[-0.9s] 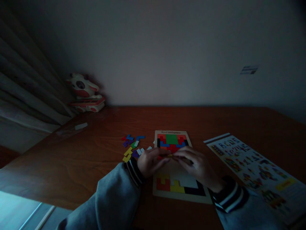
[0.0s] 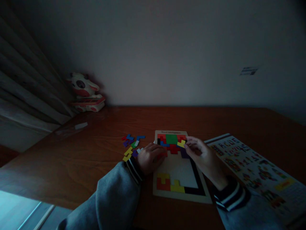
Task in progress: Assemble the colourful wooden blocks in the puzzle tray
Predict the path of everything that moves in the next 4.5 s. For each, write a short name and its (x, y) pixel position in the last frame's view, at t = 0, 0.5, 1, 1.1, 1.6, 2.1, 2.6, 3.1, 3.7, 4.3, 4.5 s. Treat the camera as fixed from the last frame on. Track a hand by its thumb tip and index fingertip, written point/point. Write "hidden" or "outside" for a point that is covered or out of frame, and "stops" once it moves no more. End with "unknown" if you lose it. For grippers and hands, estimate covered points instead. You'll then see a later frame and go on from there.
yellow wooden block: (181, 144) (177, 155) (176, 154) (176, 153) (178, 154) stops
blue wooden block: (141, 137) (141, 137) (141, 137) (141, 137) (141, 137) (141, 137) (141, 137) (153, 141) (174, 148) (182, 149) (183, 146)
blue wooden block: (130, 137) (130, 137) (130, 137) (130, 137) (130, 137) (131, 139) (137, 137) (142, 136) (156, 141) (177, 149) (176, 149)
left hand: (164, 157)/(167, 153) (164, 157)/(166, 156) (163, 158)/(166, 155) (163, 158)/(166, 155) (152, 146)/(155, 144) (135, 139)/(132, 138) (141, 137)/(139, 134) (144, 137)/(143, 135) (176, 155)/(172, 148) (179, 157)/(176, 151) (176, 155)/(174, 148)
right hand: (186, 146)/(186, 139) (182, 163)/(178, 163) (181, 159)/(176, 156) (180, 159)/(176, 155) (184, 152)/(179, 148) (185, 151)/(181, 147) (185, 151)/(181, 147) (185, 150)/(181, 147) (178, 158)/(177, 147) (181, 154)/(180, 151) (183, 149)/(182, 146)

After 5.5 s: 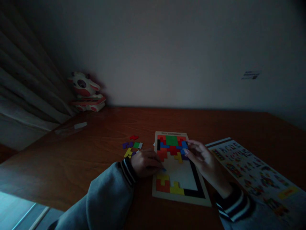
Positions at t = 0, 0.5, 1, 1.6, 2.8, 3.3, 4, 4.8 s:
blue wooden block: (185, 147) (185, 147) (185, 147) (184, 152) (184, 160) (187, 186) (191, 187) (191, 187)
blue wooden block: (163, 170) (164, 171) (164, 171) (164, 172) (165, 171) (165, 171) (165, 171) (175, 167)
left hand: (160, 169)/(165, 169) (159, 171)/(167, 170) (163, 174)/(165, 169) (161, 170)/(163, 166) (163, 174)/(163, 168) (162, 173)/(162, 168) (162, 174)/(163, 168) (171, 172)/(173, 171)
right hand: (187, 151)/(186, 144) (188, 151)/(188, 144) (187, 152)/(185, 145) (186, 152)/(183, 146) (189, 159)/(186, 155) (189, 182)/(186, 175) (186, 173)/(188, 161) (178, 169)/(174, 167)

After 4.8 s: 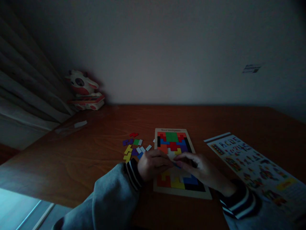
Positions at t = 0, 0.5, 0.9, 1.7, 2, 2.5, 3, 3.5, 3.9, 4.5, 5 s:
blue wooden block: (174, 162) (178, 164) (182, 173) (181, 173) (182, 173) (182, 174) (182, 174) (181, 174) (181, 174) (183, 178) (183, 179)
right hand: (177, 164)/(174, 163) (181, 169)/(178, 163) (183, 172)/(183, 170) (182, 174)/(181, 171) (183, 176)/(181, 171) (183, 176)/(179, 172) (184, 175)/(179, 172) (184, 175)/(179, 172) (184, 175)/(179, 172) (180, 172)/(178, 168) (180, 168)/(181, 161)

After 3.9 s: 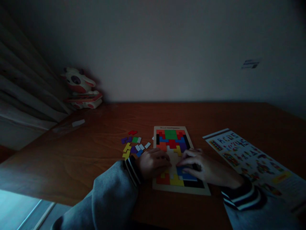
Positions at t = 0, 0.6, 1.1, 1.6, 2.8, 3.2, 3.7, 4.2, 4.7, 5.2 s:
blue wooden block: (140, 153) (140, 153) (140, 153) hidden (149, 155) (146, 151) (167, 143) (171, 152) (180, 139) (172, 145)
left hand: (169, 166)/(171, 166) (168, 166)/(171, 166) (168, 167)/(171, 168) (148, 151)/(152, 149) (145, 158)/(152, 153) (140, 154)/(147, 151) (166, 145)/(166, 141) (169, 155)/(170, 150) (166, 149)/(168, 145) (167, 150)/(167, 144)
right hand: (183, 171)/(178, 168) (179, 168)/(177, 164) (179, 164)/(180, 157) (182, 155)/(181, 153) (200, 137)/(196, 135) (200, 137)/(197, 134) (173, 143)/(170, 142) (175, 149)/(172, 149) (184, 138)/(183, 137) (177, 146)/(177, 145)

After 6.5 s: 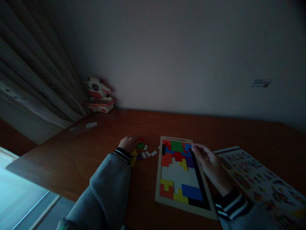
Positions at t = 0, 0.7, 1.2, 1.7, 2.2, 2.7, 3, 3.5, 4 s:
red wooden block: (140, 140) (153, 146) (167, 152) (170, 152) (170, 152) (169, 155) (175, 167) (177, 163) (177, 163)
left hand: (140, 140)/(141, 139) (155, 146)/(157, 145) (171, 159)/(170, 157) (172, 156)/(170, 150) (172, 156)/(168, 153) (172, 161)/(167, 152) (173, 161)/(176, 160) (176, 172)/(179, 170) (170, 159)/(173, 156)

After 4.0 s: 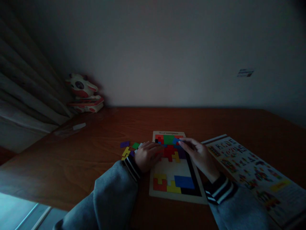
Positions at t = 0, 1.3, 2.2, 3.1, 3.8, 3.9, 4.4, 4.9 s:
blue wooden block: (176, 141) (167, 155) (183, 164) (183, 161) (182, 160) (182, 161) (184, 163) (184, 163)
left hand: (162, 154)/(166, 150) (163, 156)/(166, 152) (163, 156)/(165, 151) (163, 156)/(166, 154) (171, 174)/(177, 166) (171, 174)/(177, 166) (171, 174)/(176, 164) (165, 165)/(169, 158)
right hand: (181, 144)/(179, 140) (174, 156)/(169, 156) (191, 176)/(185, 170) (189, 177)/(184, 167) (186, 167)/(180, 156) (186, 167)/(180, 156) (188, 170)/(182, 165) (187, 163)/(181, 159)

